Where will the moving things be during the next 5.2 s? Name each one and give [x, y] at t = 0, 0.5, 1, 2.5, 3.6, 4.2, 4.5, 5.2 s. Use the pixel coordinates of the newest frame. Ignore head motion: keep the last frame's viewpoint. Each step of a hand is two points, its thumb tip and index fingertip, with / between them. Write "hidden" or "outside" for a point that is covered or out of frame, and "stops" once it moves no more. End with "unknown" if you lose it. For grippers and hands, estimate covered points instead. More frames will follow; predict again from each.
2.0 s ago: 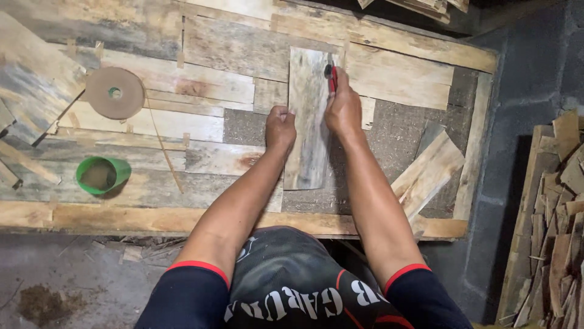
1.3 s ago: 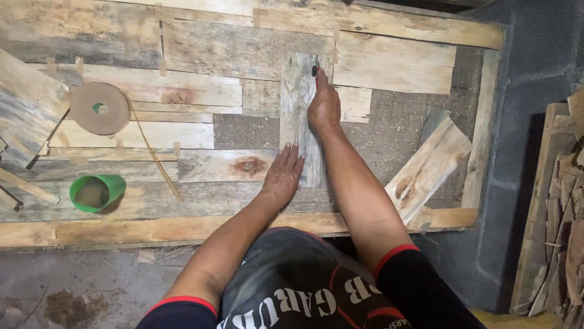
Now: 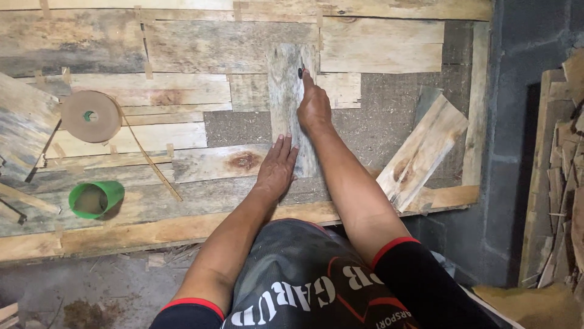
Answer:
red utility knife: [303, 79] [304, 90] [303, 98] [305, 126] [309, 143] [309, 151] [310, 155] [310, 171]
right hand: [311, 100]/[308, 69] [312, 110]/[309, 81] [311, 120]/[308, 90] [308, 146]/[309, 117] [315, 162]/[312, 134] [316, 171]/[313, 143] [315, 176]/[313, 146] [317, 190]/[312, 162]

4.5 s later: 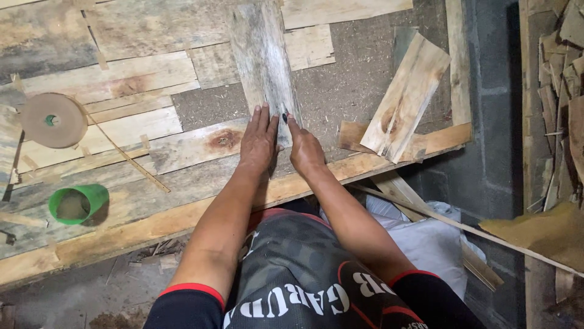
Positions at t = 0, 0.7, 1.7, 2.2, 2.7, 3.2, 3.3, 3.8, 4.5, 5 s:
gray-streaked wood veneer sheet: [262, 75] [259, 72] [259, 71] [258, 73] [253, 73] [249, 76] [249, 75] [253, 78] [253, 82] [240, 70]
red utility knife: [287, 122] [291, 139] [293, 154] [295, 166] [314, 127] [307, 122] [332, 121] [390, 110] [366, 126] [366, 126]
narrow wood veneer strip: hidden hidden hidden hidden hidden [283, 75] [315, 70] [369, 71] stops
left hand: [281, 150]/[275, 114] [279, 149]/[272, 112] [274, 141]/[280, 113] [272, 138]/[279, 113] [275, 144]/[262, 110] [259, 132]/[260, 108] [258, 132]/[260, 109] [261, 125]/[262, 109] [212, 165]/[202, 154] [205, 159]/[200, 150]
right hand: [299, 145]/[291, 114] [304, 159]/[293, 131] [304, 174]/[294, 147] [307, 186]/[297, 158] [307, 137]/[323, 115] [297, 129]/[303, 124] [320, 125]/[327, 119] [381, 112]/[395, 103] [249, 122]/[277, 79] [265, 121]/[277, 72]

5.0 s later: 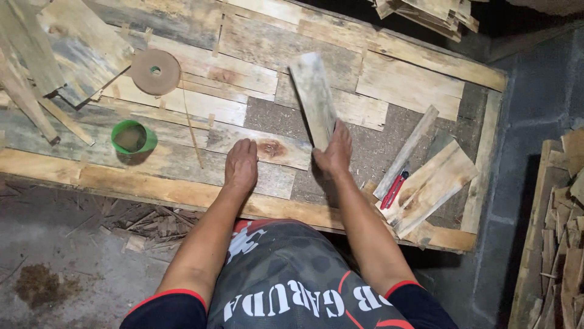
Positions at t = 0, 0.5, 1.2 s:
gray-streaked wood veneer sheet: [316, 105] [304, 127] [305, 128]
left hand: [254, 155]/[254, 146] [259, 157]/[252, 138] [260, 154]/[252, 134]
right hand: [314, 150]/[341, 119] [335, 145]/[319, 122] [336, 146]/[318, 121]

